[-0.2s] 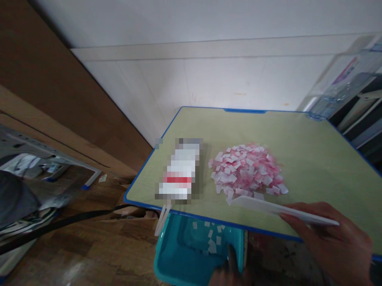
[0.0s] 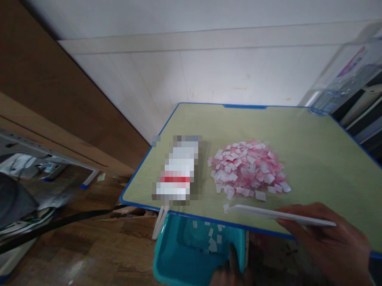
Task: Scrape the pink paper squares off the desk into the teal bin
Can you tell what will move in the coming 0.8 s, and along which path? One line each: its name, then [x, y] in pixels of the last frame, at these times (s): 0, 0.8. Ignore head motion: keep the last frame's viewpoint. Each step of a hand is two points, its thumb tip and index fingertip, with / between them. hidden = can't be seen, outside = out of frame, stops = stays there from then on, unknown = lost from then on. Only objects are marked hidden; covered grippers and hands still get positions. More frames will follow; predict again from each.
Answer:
white flat scraper: [281, 215] [271, 221]
pale paper square: [226, 208] [222, 219]
right hand: [282, 215]/[282, 211] [273, 221]/[273, 219]

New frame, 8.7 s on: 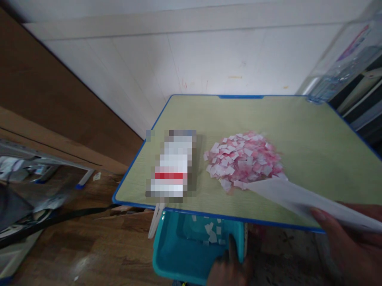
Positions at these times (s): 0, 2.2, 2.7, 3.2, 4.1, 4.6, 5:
white flat scraper: [316, 207] hidden [324, 196] [333, 196] [325, 201] [320, 187] [311, 187]
teal plastic bin: [199, 249] [188, 248] [188, 241] stops
left hand: [248, 267]/[252, 248] [232, 274]/[243, 253] [229, 261]/[248, 240] [228, 257]/[247, 236] [227, 259]/[243, 237] [229, 261]/[242, 239] [224, 264]/[242, 237]

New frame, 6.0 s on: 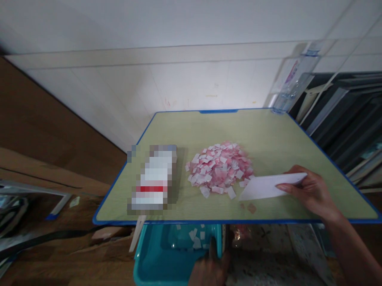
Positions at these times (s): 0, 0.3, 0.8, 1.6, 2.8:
white flat scraper: [272, 185] [258, 186] [263, 193] [275, 203] [281, 198]
left hand: [219, 277]/[228, 247] [214, 277]/[228, 244] [214, 280]/[229, 245] [216, 280]/[228, 257] [222, 278]/[231, 253]
right hand: [277, 186]/[285, 186] [262, 186]/[271, 185] [269, 193]/[278, 191] [280, 203]/[286, 202] [284, 205]/[288, 205]

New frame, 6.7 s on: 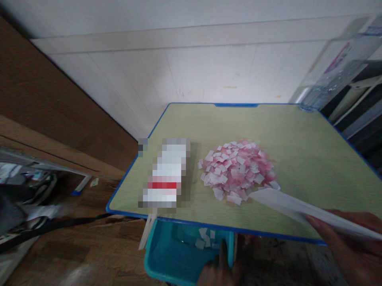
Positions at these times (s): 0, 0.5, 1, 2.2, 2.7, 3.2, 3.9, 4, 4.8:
white flat scraper: hidden hidden [340, 219] [308, 204] [330, 221] [351, 221] [320, 213] [319, 214] [332, 230]
pink paper square: hidden hidden hidden hidden [264, 215] [277, 225] [276, 224] [276, 225] [280, 234]
left hand: [233, 267]/[247, 248] [233, 272]/[244, 250] [227, 270]/[244, 246] [223, 266]/[244, 248] [220, 276]/[241, 250] [227, 285]/[243, 245] [223, 268]/[242, 244] [222, 268]/[240, 243] [217, 273]/[238, 245]

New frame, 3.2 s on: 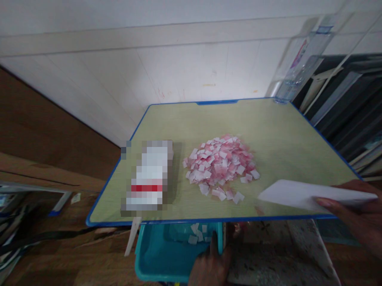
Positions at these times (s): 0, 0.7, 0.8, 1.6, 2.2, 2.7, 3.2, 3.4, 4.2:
white flat scraper: [316, 196] [293, 194] [292, 194] [302, 206] [293, 192] [322, 204] [273, 207] [255, 204] [241, 209]
pale paper square: [241, 196] [241, 196] [241, 196] [241, 196] [241, 196] [255, 204] [224, 211] [211, 211] hidden
left hand: [222, 275]/[234, 235] [217, 260]/[233, 234] [216, 260]/[231, 233] [211, 266]/[230, 235] [211, 267]/[232, 237] [211, 268]/[232, 237] [224, 261]/[234, 237] [225, 259]/[236, 235] [227, 257]/[236, 235]
right hand: [317, 199]/[327, 197] [298, 193]/[310, 196] [297, 193]/[311, 197] [307, 207]/[310, 204] [294, 196]/[298, 192] [322, 214]/[322, 208] [276, 213]/[272, 210] [254, 208]/[252, 207] [239, 210]/[238, 209]

